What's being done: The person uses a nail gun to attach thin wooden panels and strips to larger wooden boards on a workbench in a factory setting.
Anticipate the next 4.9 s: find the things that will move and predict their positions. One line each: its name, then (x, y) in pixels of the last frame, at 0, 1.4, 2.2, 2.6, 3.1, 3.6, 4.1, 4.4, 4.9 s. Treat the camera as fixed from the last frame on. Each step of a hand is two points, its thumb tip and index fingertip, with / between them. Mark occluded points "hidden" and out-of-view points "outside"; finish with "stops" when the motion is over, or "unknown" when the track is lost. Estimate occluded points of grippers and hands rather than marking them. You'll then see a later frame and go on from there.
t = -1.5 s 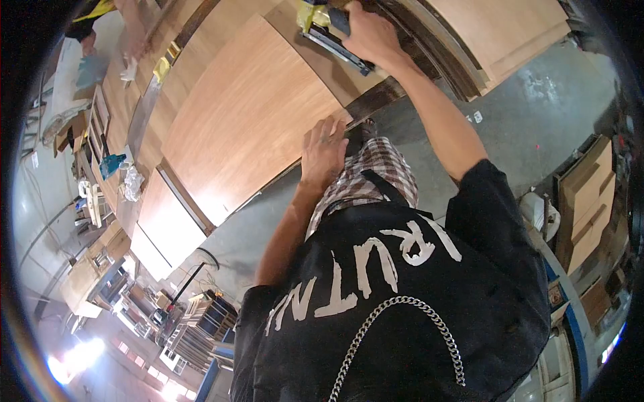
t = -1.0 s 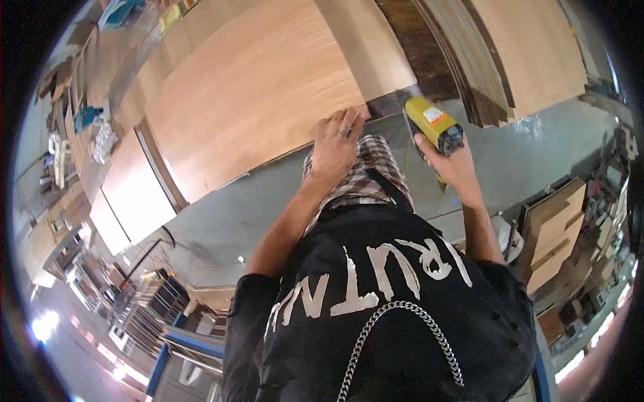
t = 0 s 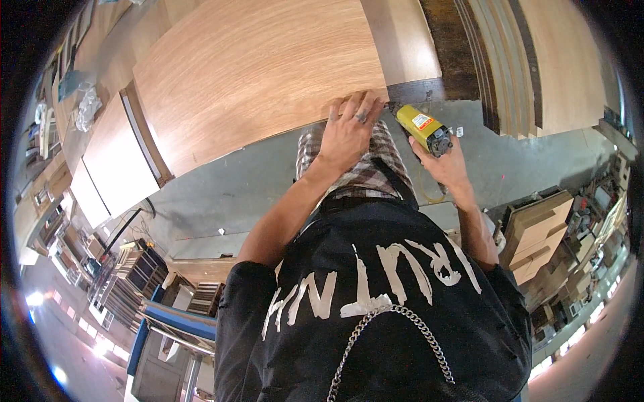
yellow pneumatic nail gun: (424, 132) (426, 65) (135, 48) (135, 50) (131, 54) (131, 54) (145, 59) (151, 134) (168, 171)
left hand: (366, 126)/(381, 101) (172, 70)/(154, 71) (170, 59)/(170, 61) (167, 61)/(169, 61) (169, 61)/(168, 61) (168, 59)/(170, 61) (213, 141)/(197, 146) (211, 152)/(222, 150) (206, 146)/(217, 146)
right hand: (412, 146)/(424, 139) (411, 83)/(433, 74) (133, 60)/(144, 50) (133, 62)/(144, 50) (130, 63)/(138, 52) (131, 63)/(137, 53) (148, 71)/(154, 58) (159, 145)/(158, 131) (177, 180)/(174, 167)

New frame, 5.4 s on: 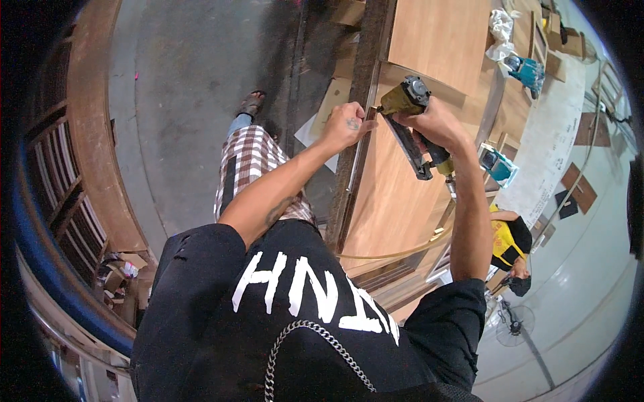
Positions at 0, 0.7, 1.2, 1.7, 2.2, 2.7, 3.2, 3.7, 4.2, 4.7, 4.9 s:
yellow pneumatic nail gun: (410, 115) (407, 124) (372, 289) (373, 272) (392, 251) (391, 250) (401, 248) (401, 254) stops
light wood panel: (401, 191) (401, 191) (401, 191) (401, 191) (401, 191) (401, 191) (401, 191) (401, 191) (347, 162) (340, 163) (344, 171)
left hand: (379, 125)/(359, 119) (372, 122)/(351, 118) (363, 216)/(352, 211) (389, 219)/(411, 221) (385, 224)/(404, 221) (391, 231)/(411, 230) (354, 93)/(371, 61) (334, 33)/(330, 3) (290, 9)/(285, 4) (261, 33)/(290, 65) (311, 85)/(321, 94)
right hand: (398, 117)/(407, 118) (397, 131)/(407, 134) (381, 291)/(381, 289) (379, 277)/(384, 269) (402, 254)/(397, 251) (402, 252)/(397, 248) (385, 252)/(391, 259) (300, 260)/(298, 259) (289, 269)/(281, 261) (307, 255)/(298, 243) (297, 259)/(296, 246)

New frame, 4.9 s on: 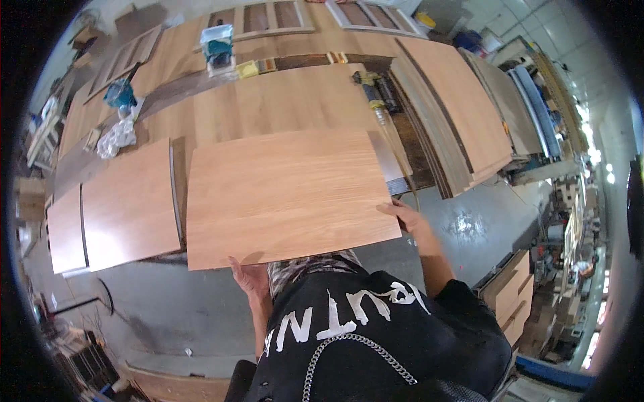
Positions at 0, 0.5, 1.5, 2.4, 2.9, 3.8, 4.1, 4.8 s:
light wood panel: (289, 196) (353, 161) (473, 120) (457, 90) stops
light wood panel: (129, 206) (129, 206) (129, 206) (129, 206) (129, 206) (129, 206) (127, 216) (151, 193)
left hand: (231, 255)/(238, 240) (245, 213)/(246, 198) (417, 89)/(395, 90) (408, 95)/(393, 95) (280, 212)/(279, 218) (109, 272)/(103, 270) (107, 273)/(104, 273) (122, 274)/(120, 264)
right hand: (384, 205)/(378, 202) (430, 225)/(427, 208) (486, 207)/(479, 202) (492, 181)/(498, 185) (451, 148)/(449, 157) (220, 228)/(226, 211) (211, 246)/(216, 220) (248, 224)/(263, 198)

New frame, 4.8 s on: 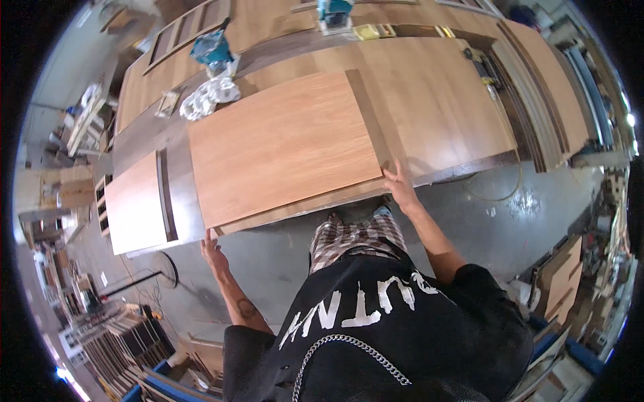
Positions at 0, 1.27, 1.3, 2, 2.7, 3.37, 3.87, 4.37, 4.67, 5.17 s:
light wood panel: (282, 146) (399, 124) (399, 124) (386, 123) (409, 115) (409, 115) (409, 115) (409, 115) (409, 115) (417, 120)
white cloth rag: (209, 97) (209, 97) (209, 97) (209, 97) (208, 94) (306, 150) (297, 139) (235, 96) stops
left hand: (214, 241)/(211, 230) (290, 137)/(287, 136) (294, 136)/(290, 136) (273, 146)/(272, 145) (227, 98)/(212, 94) (293, 141)/(291, 143) (289, 154)/(293, 150) (214, 106)/(214, 103) (261, 151)/(259, 162) (319, 194)/(311, 185)
right hand: (386, 184)/(398, 158) (471, 106)/(470, 107) (473, 107)/(472, 108) (462, 99)/(460, 100) (488, 147)/(488, 142) (319, 149)/(309, 144) (306, 153)/(310, 148) (397, 161)/(396, 157) (498, 184)/(496, 189) (490, 159)/(490, 155)

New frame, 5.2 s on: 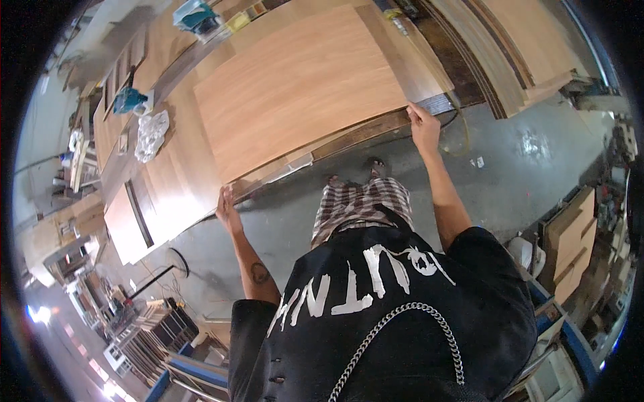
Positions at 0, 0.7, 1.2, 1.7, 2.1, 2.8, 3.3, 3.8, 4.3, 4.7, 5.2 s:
yellow pneumatic nail gun: (392, 10) (392, 10) (392, 10) (392, 10) (392, 10) (384, 10) (441, 136) (439, 130) (439, 128) (435, 123) (458, 120)
light wood panel: (300, 92) (285, 98) (293, 92) (296, 88) (300, 88) (304, 95) stops
left hand: (227, 194)/(224, 186) (236, 184)/(234, 179) (231, 183)/(232, 181) (231, 185)/(229, 183) (363, 89)/(349, 73) (370, 84)/(355, 66) (377, 81)/(360, 64) (377, 79)/(361, 62) (379, 78)/(364, 62) (377, 78)/(361, 62) (278, 107)/(258, 100)
right hand: (410, 109)/(411, 103) (415, 104)/(417, 98) (413, 105)/(417, 100) (409, 107)/(412, 104) (403, 118)/(406, 117) (384, 12)/outside (435, 146)/(439, 139) (428, 136)/(435, 136) (432, 137)/(443, 136) (433, 131)/(441, 127) (453, 135)/(455, 109)

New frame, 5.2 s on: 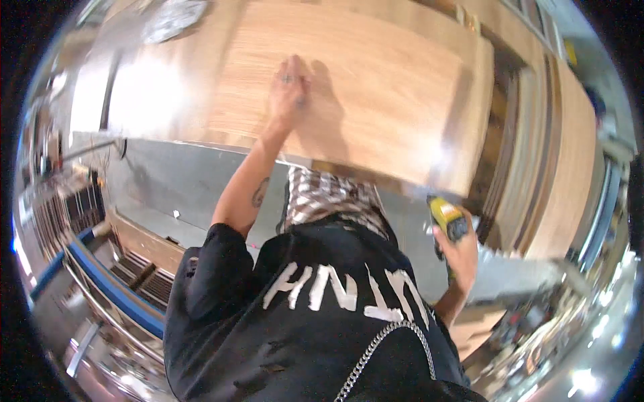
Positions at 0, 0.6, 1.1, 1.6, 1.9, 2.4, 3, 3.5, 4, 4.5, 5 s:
yellow pneumatic nail gun: (446, 219) outside outside outside outside (250, 50) (210, 127) (212, 126) (214, 132) (297, 115) (472, 156)
left hand: (308, 79)/(295, 58) (330, 46)/(311, 27) (323, 43)/(310, 25) (324, 44)/(309, 24) (310, 55)/(297, 33) (252, 132)/(215, 151) (259, 120)/(242, 145) (257, 118)/(240, 143) (254, 122)/(239, 143) (259, 131)/(229, 150) (359, 113)/(351, 85)
right hand: (433, 229)/(451, 208) (307, 9)/(328, 2) outside outside (272, 0)/outside (256, 56)/(267, 50) (222, 129)/(226, 119) (224, 127)/(228, 117) (229, 133)/(233, 113) (302, 111)/(310, 100) (462, 154)/(464, 150)

